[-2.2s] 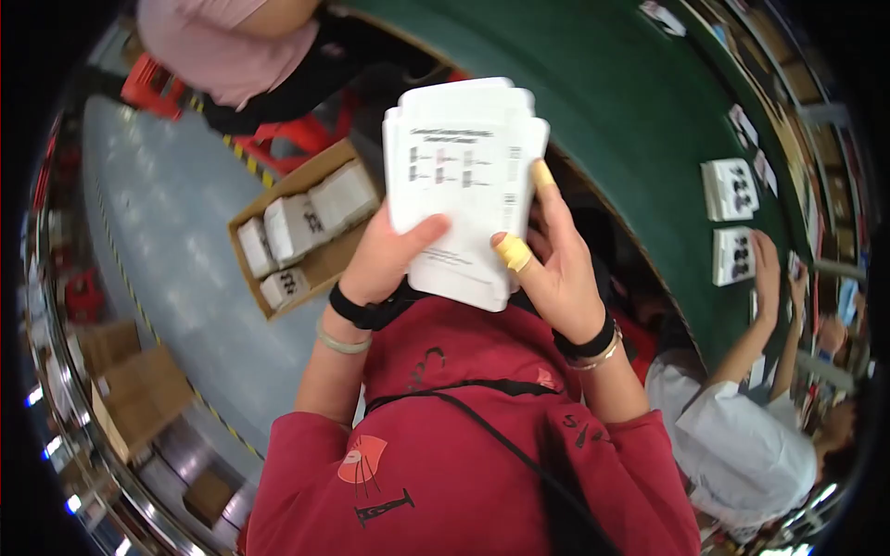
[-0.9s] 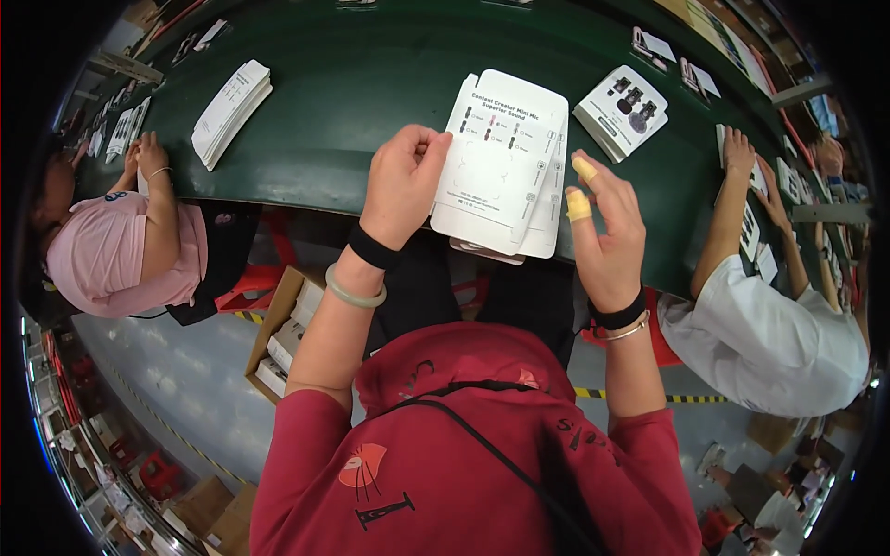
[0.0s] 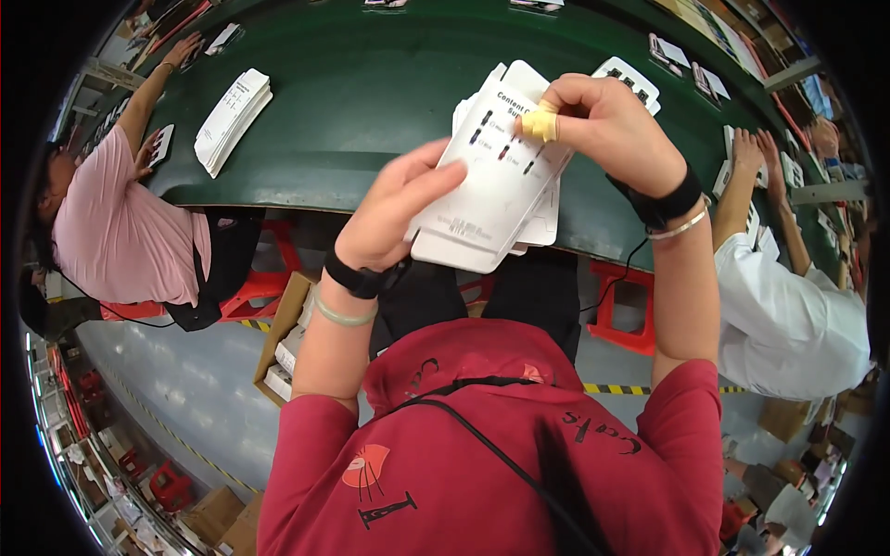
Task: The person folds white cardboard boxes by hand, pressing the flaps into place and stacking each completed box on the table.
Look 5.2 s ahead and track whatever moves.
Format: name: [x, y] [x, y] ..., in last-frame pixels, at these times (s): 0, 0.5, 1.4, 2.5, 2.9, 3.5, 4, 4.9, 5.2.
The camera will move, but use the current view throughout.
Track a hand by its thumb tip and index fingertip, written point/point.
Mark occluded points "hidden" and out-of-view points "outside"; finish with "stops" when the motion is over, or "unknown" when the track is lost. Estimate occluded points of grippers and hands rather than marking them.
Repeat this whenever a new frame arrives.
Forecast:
white printed cardboard box: [492, 170] [484, 283] [491, 320] [491, 350] [501, 352] [502, 362] [504, 369] [500, 385] [496, 388]
right hand: [525, 124]/[546, 131] [538, 279]/[556, 266] [538, 316]/[544, 304] [544, 360]/[543, 339] [559, 314]/[523, 280] [547, 330]/[529, 292] [542, 333]/[521, 299] [541, 355]/[519, 334] [539, 355]/[521, 340]

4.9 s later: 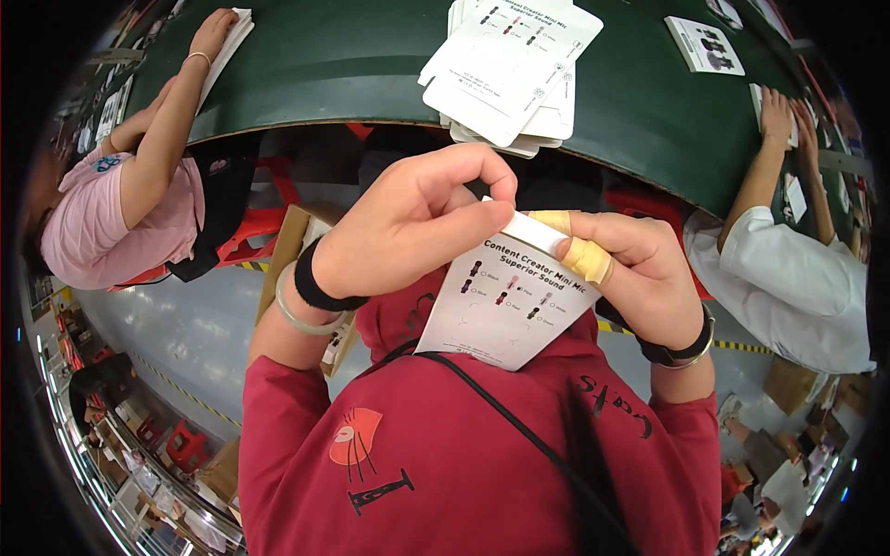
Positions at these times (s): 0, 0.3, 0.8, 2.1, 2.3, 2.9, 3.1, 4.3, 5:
white printed cardboard box: [509, 292] [503, 296] [494, 284] [697, 52] [697, 52] [697, 52] [697, 52] hidden hidden
white printed cardboard box: [510, 57] [510, 57] [510, 57] [537, 182] [525, 214] [517, 252] [519, 248] [504, 269] [504, 269]
left hand: [489, 216]/[498, 207] [480, 233]/[484, 227] [483, 213]/[464, 222] [507, 220]/[512, 180] [495, 292]/[554, 221] [485, 315]/[528, 257] [488, 293]/[507, 246] [487, 221]/[486, 173] [499, 189]/[490, 188]
right hand: [560, 250]/[532, 225] [557, 252]/[535, 234] [552, 266]/[542, 244] [591, 169]/[612, 148] [564, 204]/[592, 183] [560, 261]/[582, 238] [568, 256]/[586, 242] [548, 244]/[532, 204] [555, 223]/[553, 201]

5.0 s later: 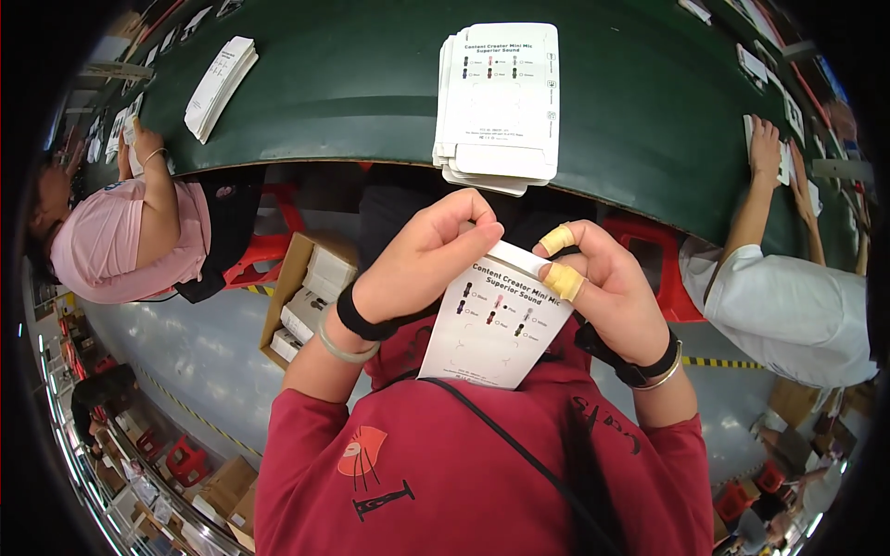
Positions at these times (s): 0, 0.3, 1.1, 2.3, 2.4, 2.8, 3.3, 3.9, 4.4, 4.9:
white printed cardboard box: [498, 314] [503, 322] [550, 287] [709, 105] [709, 105] hidden hidden hidden hidden hidden
white printed cardboard box: [502, 100] [502, 100] [502, 100] [540, 109] [545, 168] [522, 269] [530, 307] [543, 320] [532, 334] [530, 333]
left hand: [493, 238]/[484, 238] [491, 257]/[480, 256] [508, 185]/[477, 161] [487, 117]/[460, 137] [500, 180]/[471, 189] [491, 332]/[559, 267] [505, 339]/[528, 301] [504, 299]/[498, 240] [509, 294]/[499, 243] [519, 268]/[530, 250]
right hand: [545, 273]/[544, 250] [551, 282]/[561, 267] [637, 297]/[637, 270] [588, 107]/[601, 71] [585, 147]/[609, 114] [573, 274]/[597, 252] [578, 314]/[587, 297] [591, 276]/[560, 246] [579, 324]/[559, 293] [575, 304]/[555, 278]

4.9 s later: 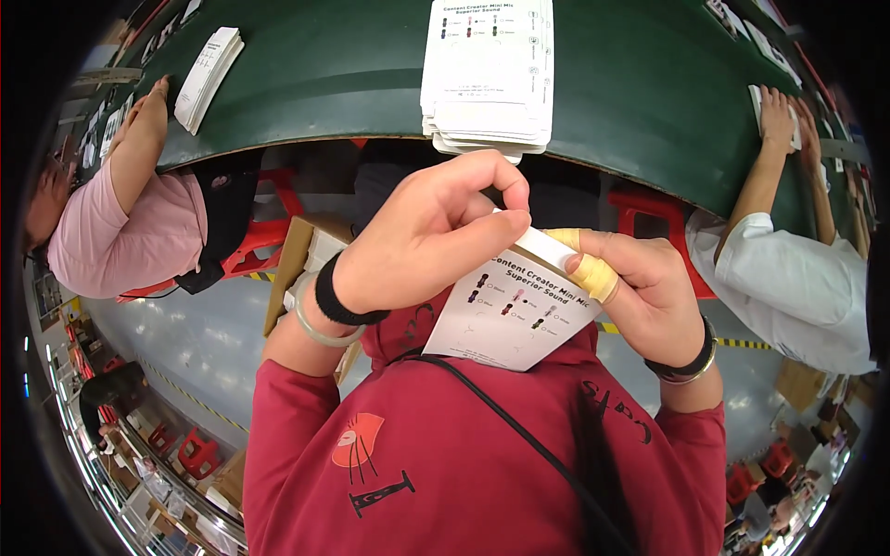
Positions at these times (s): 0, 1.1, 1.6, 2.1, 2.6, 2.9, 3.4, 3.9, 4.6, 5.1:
white printed cardboard box: [515, 299] [505, 296] [495, 310] [719, 105] [685, 82] stops
white printed cardboard box: [489, 61] [489, 61] [489, 61] [502, 67] [458, 35] [477, 16] outside [516, 88] [512, 257] [513, 267]
left hand: [505, 232]/[516, 212] [497, 226]/[480, 225] [484, 247]/[465, 257] [449, 62]/[450, 33] [422, 32]/[407, 33] [428, 17]/[415, 33] [389, 3]/[388, 22] [465, 124]/[479, 98] [478, 313]/[516, 264] [476, 268]/[476, 211]
right hand: [567, 269]/[545, 242] [562, 255]/[571, 244] [552, 306]/[548, 280] [767, 170]/[781, 136] [656, 125]/[642, 85] [566, 4]/outside [527, 17]/outside [553, 68]/[580, 48] [554, 270]/[572, 244] [564, 269]/[569, 236]

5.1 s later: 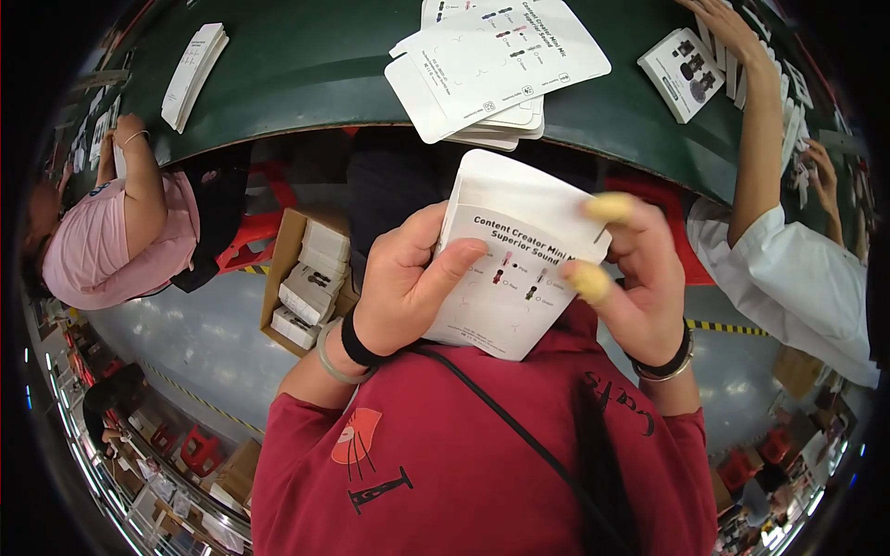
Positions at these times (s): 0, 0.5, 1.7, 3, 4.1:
white printed cardboard box: [515, 259] [518, 278] [510, 298] [497, 295] [651, 28]
white printed cardboard box: [498, 63] [498, 63] [498, 63] [498, 63] [519, 93]
left hand: [477, 261]/[476, 201] [483, 270]/[475, 200] [495, 229]/[491, 228] [485, 221]/[469, 230] [506, 63]/[488, 69]
right hand: [570, 263]/[573, 227] [575, 243]/[543, 199] [561, 256]/[542, 230] [564, 273]/[558, 254] [599, 88]/[608, 52]

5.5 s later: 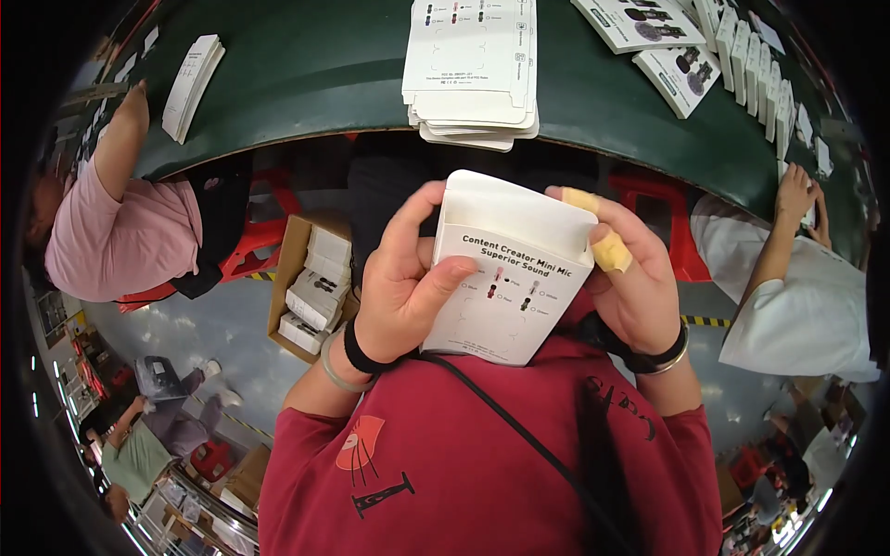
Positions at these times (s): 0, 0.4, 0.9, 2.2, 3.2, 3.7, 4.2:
white printed cardboard box: [506, 272] [500, 285] [480, 295] [488, 291] [643, 13] stops
white printed cardboard box: [473, 50] [473, 50] [473, 50] [473, 50] [454, 13] [520, 154] [507, 224]
left hand: [466, 257]/[464, 200] [472, 266]/[457, 197] [448, 233]/[467, 214] [469, 233]/[443, 232] [405, 18]/[397, 21] [463, 173]/[451, 170] [485, 257]/[501, 197]
right hand: [578, 235]/[554, 193] [558, 263]/[536, 223] [534, 261]/[513, 227] [542, 264]/[544, 257] [633, 38]/outside [538, 172]/[546, 127] [538, 213]/[563, 191]

